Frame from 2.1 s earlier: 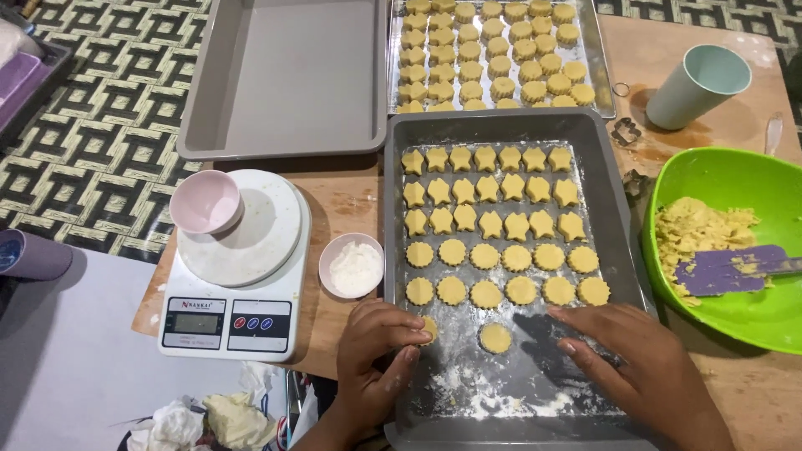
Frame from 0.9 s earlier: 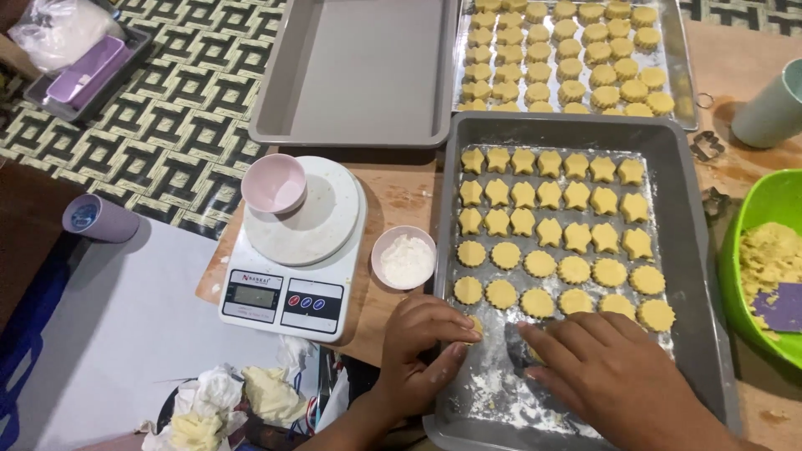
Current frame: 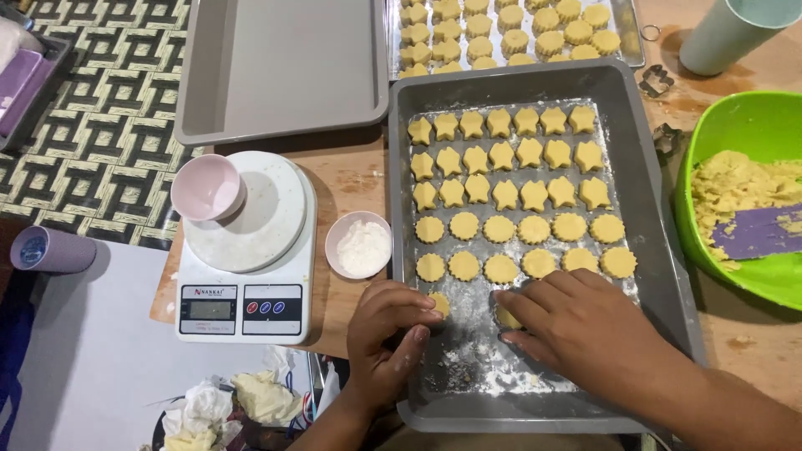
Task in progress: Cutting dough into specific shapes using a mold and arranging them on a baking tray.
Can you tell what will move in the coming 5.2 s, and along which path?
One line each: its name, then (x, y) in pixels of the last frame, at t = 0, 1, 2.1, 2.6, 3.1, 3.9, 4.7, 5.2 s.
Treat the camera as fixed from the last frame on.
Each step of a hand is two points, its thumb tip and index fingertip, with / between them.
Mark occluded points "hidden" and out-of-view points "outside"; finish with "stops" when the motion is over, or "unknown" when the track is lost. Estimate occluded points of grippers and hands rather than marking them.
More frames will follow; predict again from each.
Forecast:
round fluted metal cutter: (505, 316) (541, 276) (515, 300) (499, 303) (501, 304) (507, 308) stops
round fluted dough cookie: (508, 316) (544, 277) (515, 300) (499, 304) (500, 305) (505, 309) stops
left hand: (423, 325)/(439, 318) (425, 325)/(441, 318) (523, 330)/(517, 271) (511, 326)/(494, 281) (507, 321)/(504, 275) (509, 323)/(505, 283) (515, 324)/(508, 280) (516, 326)/(500, 278)
right hand: (506, 339)/(501, 303) (565, 279)/(512, 253) (565, 306)/(502, 238) (525, 365)/(492, 284) (532, 383)/(490, 303) (538, 405)/(493, 312) (530, 393)/(492, 298) (534, 377)/(508, 271)

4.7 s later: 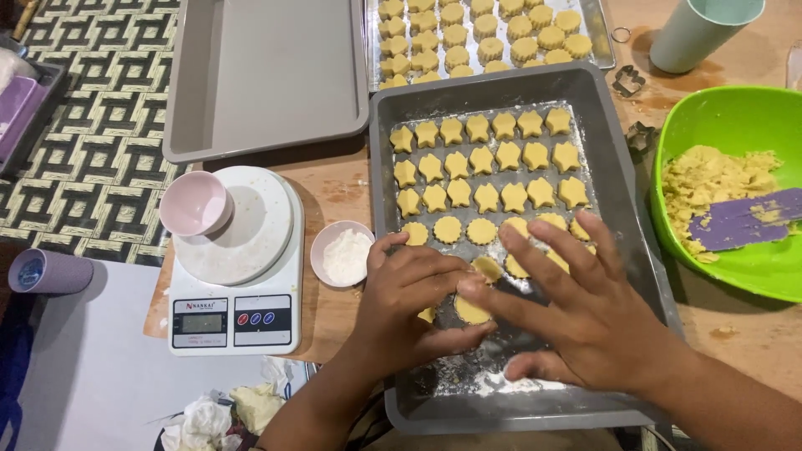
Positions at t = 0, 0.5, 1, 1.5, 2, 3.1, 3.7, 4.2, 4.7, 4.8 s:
round fluted metal cutter: (474, 306) (474, 304) (472, 300) (473, 305) (474, 306) (473, 306) (473, 304) (490, 316) stops
round fluted dough cookie: (472, 307) (472, 305) (472, 299) (473, 305) (472, 306) (473, 306) (473, 304) (490, 318) stops
left hand: (491, 323)/(482, 281) (493, 325)/(475, 279) (481, 313)/(472, 282) (496, 327)/(477, 286) (497, 340)/(472, 288) (494, 325)/(476, 285) (494, 330)/(476, 279) (500, 347)/(501, 292) (495, 338)/(495, 291) (494, 343)/(496, 296)
right hand: (505, 390)/(465, 298) (509, 374)/(479, 271) (512, 407)/(465, 322) (516, 379)/(478, 289) (526, 393)/(480, 292) (512, 380)/(471, 287) (506, 362)/(478, 264) (510, 319)/(486, 235) (516, 312)/(480, 236) (515, 317)/(478, 239)

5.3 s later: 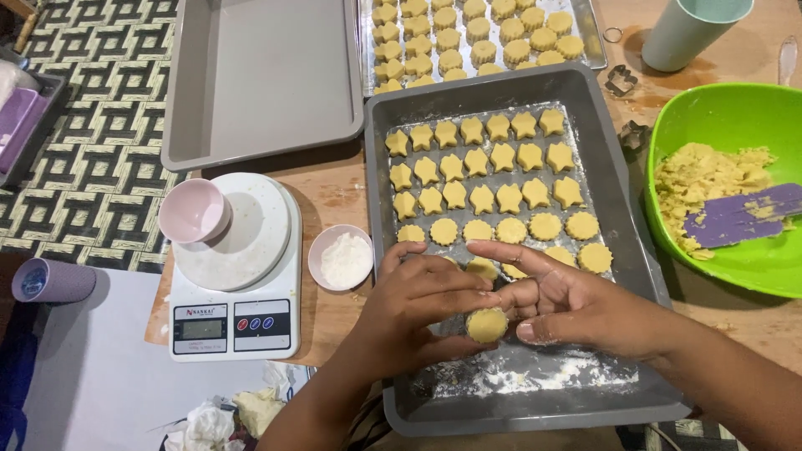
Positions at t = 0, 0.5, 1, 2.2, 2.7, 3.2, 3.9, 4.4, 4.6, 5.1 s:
round fluted metal cutter: (486, 323) (483, 318) (484, 323) (480, 318) (479, 318) (483, 322) hidden hidden hidden (400, 340)
round fluted dough cookie: (486, 324) (482, 319) (483, 324) (479, 319) (478, 319) (483, 323) (511, 298) (508, 299) (501, 307) (511, 355)
left hand: (489, 341)/(492, 302) (488, 336)/(488, 294) (486, 338)/(489, 300) (483, 337)/(485, 292) (480, 335)/(485, 290) (485, 337)/(490, 296) (491, 292)/(502, 280) (487, 292)/(502, 283) (478, 293)/(496, 281) (434, 343)/(414, 311)
right hand: (515, 329)/(471, 246) (514, 319)/(475, 244) (517, 331)/(470, 248) (516, 317)/(476, 237) (513, 318)/(473, 242) (511, 328)/(468, 250) (494, 327)/(476, 252) (499, 319)/(477, 255) (503, 320)/(477, 255) (492, 369)/(451, 335)

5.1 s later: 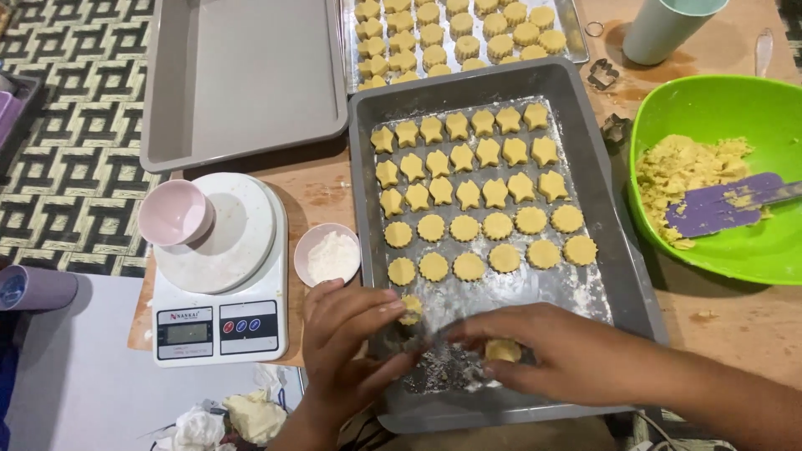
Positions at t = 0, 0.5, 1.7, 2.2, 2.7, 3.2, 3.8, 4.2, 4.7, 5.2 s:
round fluted metal cutter: (391, 341) (366, 327) (355, 332) (354, 335) (356, 331) (356, 332) (376, 330) (500, 371) (505, 361) (520, 334)
round fluted dough cookie: (503, 352) hidden (433, 312) (437, 303) stops
left hand: (425, 343)/(403, 311) (397, 334)/(359, 308) (390, 337)/(356, 308) (390, 340)/(355, 311) (393, 336)/(357, 309) (394, 337)/(357, 309) (403, 334)/(366, 304) (492, 379)/(500, 339) (488, 388)/(511, 348) (495, 398)/(500, 336)
right hand: (484, 367)/(442, 334) (496, 359)/(456, 341) (433, 320)/(389, 281) (444, 308)/(393, 260) (480, 300)/(431, 262) (526, 243)/(504, 210) (572, 352)/(562, 306) (504, 389)/(500, 319) (510, 374)/(495, 330) (531, 335)/(519, 319)

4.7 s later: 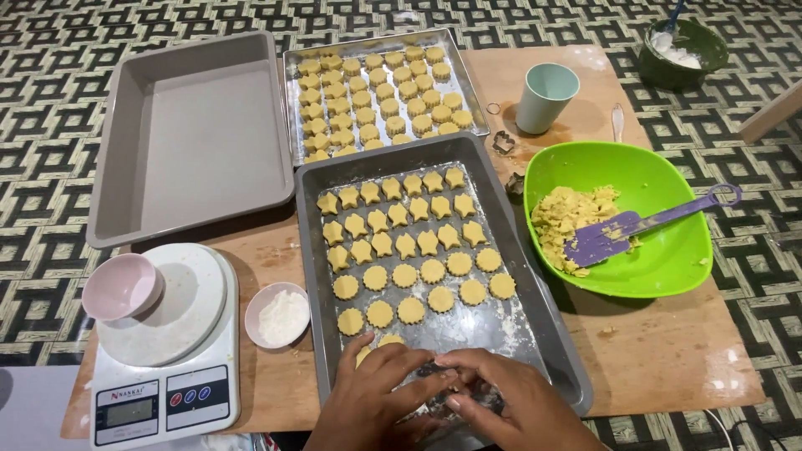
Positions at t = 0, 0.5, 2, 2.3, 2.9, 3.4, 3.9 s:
round fluted metal cutter: (445, 383) (459, 360) (453, 349) stops
left hand: (438, 418)/(453, 374) (442, 422)/(442, 363) stops
right hand: (452, 397)/(438, 359) (472, 361)/(461, 349) (565, 193)/(567, 178) (566, 187)/(565, 180) (558, 228)/(564, 208) (596, 186)/(602, 145) (628, 150)/(606, 156)

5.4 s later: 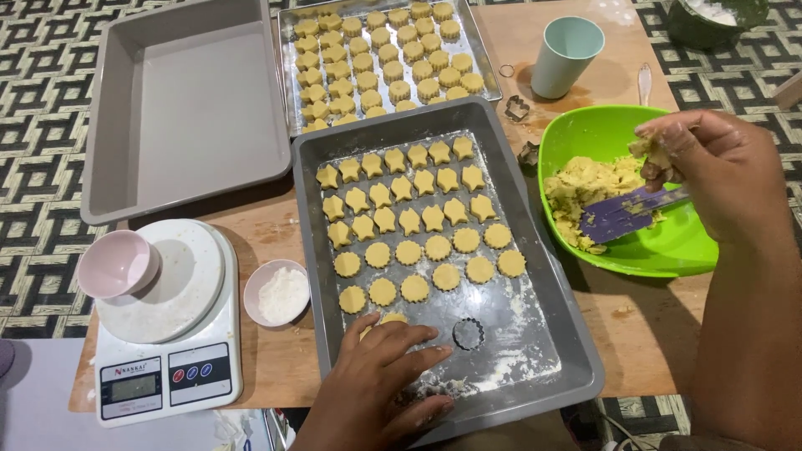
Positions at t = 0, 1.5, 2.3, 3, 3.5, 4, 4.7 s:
small lump of dough: (654, 150) hidden (497, 295) (476, 337) hidden hidden (454, 340)
left hand: (447, 403)/(450, 352) (449, 403)/(451, 355) (450, 399)/(450, 354) (455, 387)/(448, 340) (451, 387)/(447, 344) (449, 394)/(455, 335) (459, 400)/(449, 341)
right hand: (660, 126)/(646, 134) (649, 142)/(640, 132) (521, 271)/(483, 233) (479, 348)/(434, 311) (509, 359)/(439, 329) (465, 292)/(472, 307) (533, 342)/(460, 325)

